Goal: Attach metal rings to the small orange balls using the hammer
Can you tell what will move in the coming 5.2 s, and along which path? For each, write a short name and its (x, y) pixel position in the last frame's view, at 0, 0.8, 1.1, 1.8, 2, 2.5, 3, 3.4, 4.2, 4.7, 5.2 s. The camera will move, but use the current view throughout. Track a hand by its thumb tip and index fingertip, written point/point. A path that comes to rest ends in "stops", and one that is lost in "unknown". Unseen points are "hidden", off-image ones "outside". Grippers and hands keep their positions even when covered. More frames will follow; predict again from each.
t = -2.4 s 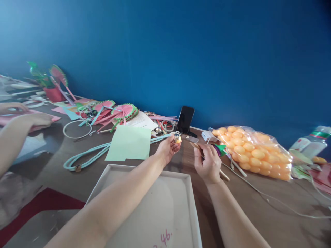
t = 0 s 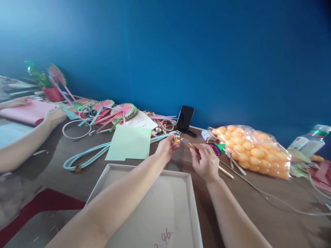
small orange ball with metal fitting: (177, 138) (177, 138) (176, 138) (176, 138) (177, 138) (183, 138) (184, 139) (184, 139) (180, 141) stops
hammer with wooden handle: (209, 159) (209, 159) (214, 162) (211, 168) (207, 170) stops
left hand: (173, 133)/(175, 137) (173, 133)/(176, 137) (172, 133)/(174, 136) (173, 133)/(173, 136) (174, 134)/(175, 134) (179, 132)/(183, 133) (187, 138)/(186, 139) (187, 139)/(184, 139) (177, 134)/(179, 139) stops
right hand: (193, 151)/(193, 145) (195, 150)/(195, 145) (197, 148)/(198, 145) (190, 155)/(191, 154) (191, 154)/(190, 154) (190, 153)/(188, 151) (190, 153)/(188, 152) (195, 149)/(192, 148) (211, 149)/(210, 149) (211, 152)/(208, 155) (210, 155)/(207, 153)

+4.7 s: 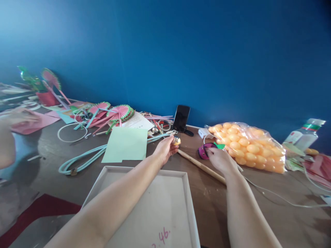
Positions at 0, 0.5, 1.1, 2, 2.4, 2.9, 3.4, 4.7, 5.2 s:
right hand: (208, 149)/(205, 153) (207, 153)/(204, 151) (206, 152)/(204, 151) (207, 145)/(207, 145) (192, 145)/(192, 143) (188, 145)/(187, 144) (188, 145)/(188, 144) (187, 146)/(187, 143) (183, 147)/(184, 147)

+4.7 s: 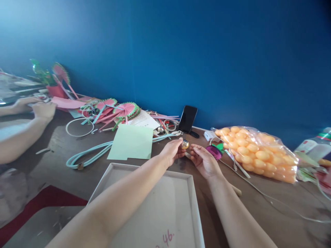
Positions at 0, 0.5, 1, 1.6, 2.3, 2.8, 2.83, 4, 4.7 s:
right hand: (194, 148)/(194, 145) (191, 149)/(191, 149) stops

